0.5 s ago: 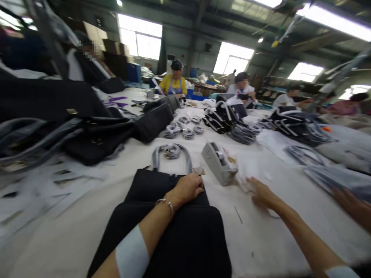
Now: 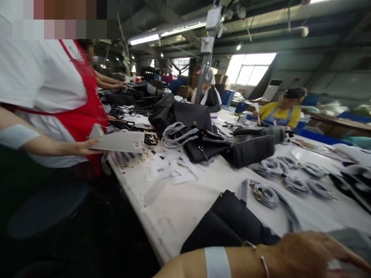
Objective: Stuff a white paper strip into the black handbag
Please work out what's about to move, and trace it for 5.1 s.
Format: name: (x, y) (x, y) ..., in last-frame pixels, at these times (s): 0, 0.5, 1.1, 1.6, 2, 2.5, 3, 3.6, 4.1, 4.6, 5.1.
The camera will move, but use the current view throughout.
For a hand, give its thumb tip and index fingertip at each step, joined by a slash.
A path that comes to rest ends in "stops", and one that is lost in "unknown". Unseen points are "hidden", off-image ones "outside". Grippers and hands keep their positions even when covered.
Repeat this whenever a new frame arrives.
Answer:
black handbag with wrapped handles: (229, 236) (229, 236) (249, 268) (247, 264) (251, 265) (254, 262) (254, 258) (242, 248) (246, 254) (247, 251) (238, 226)
white paper strip: outside (245, 178) (214, 183) (212, 171) (214, 171) (213, 168) (213, 171) (205, 172) (215, 174) (229, 186) (233, 184)
left hand: outside (251, 168)/(242, 172) (215, 178)/(212, 174) (216, 180)/(212, 175) (218, 190)/(215, 188) (217, 188)/(214, 187) (216, 195)/(213, 190) (213, 192)/(211, 187) (218, 201)/(217, 192) (212, 215)/(209, 215) (221, 207)/(214, 210)

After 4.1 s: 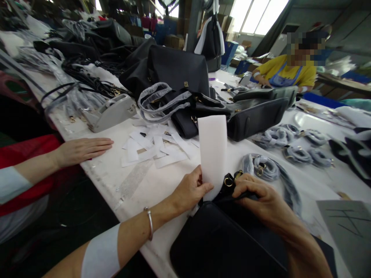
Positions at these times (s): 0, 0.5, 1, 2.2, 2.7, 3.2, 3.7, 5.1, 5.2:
black handbag with wrapped handles: (243, 243) (246, 243) (239, 216) (255, 232) (253, 243) (254, 246) (256, 253) (258, 256) (260, 256)
white paper strip: (213, 158) (225, 171) (226, 166) hidden (221, 173) (217, 176) (218, 182) stops
left hand: (214, 188)/(212, 175) (206, 202)/(201, 202) (217, 191)/(208, 194) unknown
right hand: (237, 197)/(236, 199) (237, 196)/(237, 193) (236, 181)/(232, 181) (238, 175)/(232, 181) (236, 175)/(232, 181) (235, 174)/(230, 179) (239, 174)/(234, 179) (233, 174)/(229, 162) (234, 174)/(230, 163)

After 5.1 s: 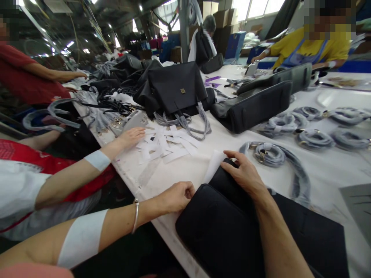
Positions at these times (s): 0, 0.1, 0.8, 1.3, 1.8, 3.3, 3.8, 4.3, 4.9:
black handbag with wrapped handles: (246, 230) (247, 230) (249, 228) (241, 217) (228, 204) hidden (223, 178) (237, 190) (218, 172)
white paper strip: (211, 171) (212, 171) (204, 171) (201, 177) (203, 175) hidden (214, 172) (214, 169) (212, 169)
left hand: (194, 206)/(193, 200) (193, 208)/(193, 201) (188, 213)/(195, 214) (187, 220)/(184, 221) (187, 221)/(187, 222) (219, 171)/(213, 175) (218, 166)/(216, 163) (214, 162)/(213, 168) (195, 124)/(187, 117)
right hand: (224, 162)/(224, 153) (224, 162)/(224, 153) (206, 172)/(205, 174) (214, 162)/(220, 160) (218, 164)/(221, 160) unknown

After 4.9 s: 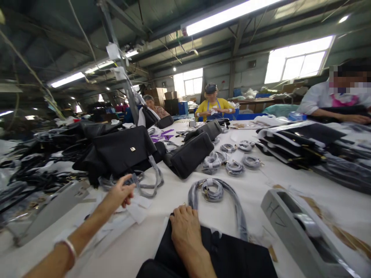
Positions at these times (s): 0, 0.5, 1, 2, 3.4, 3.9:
black handbag with wrapped handles: (206, 259) (206, 259) (206, 259) outside outside outside
left hand: (138, 186)/(133, 179) (120, 146)/(112, 140) unknown
right hand: (175, 217)/(174, 218) (178, 218)/(174, 219) (183, 221)/(176, 219) outside outside/(234, 273) outside

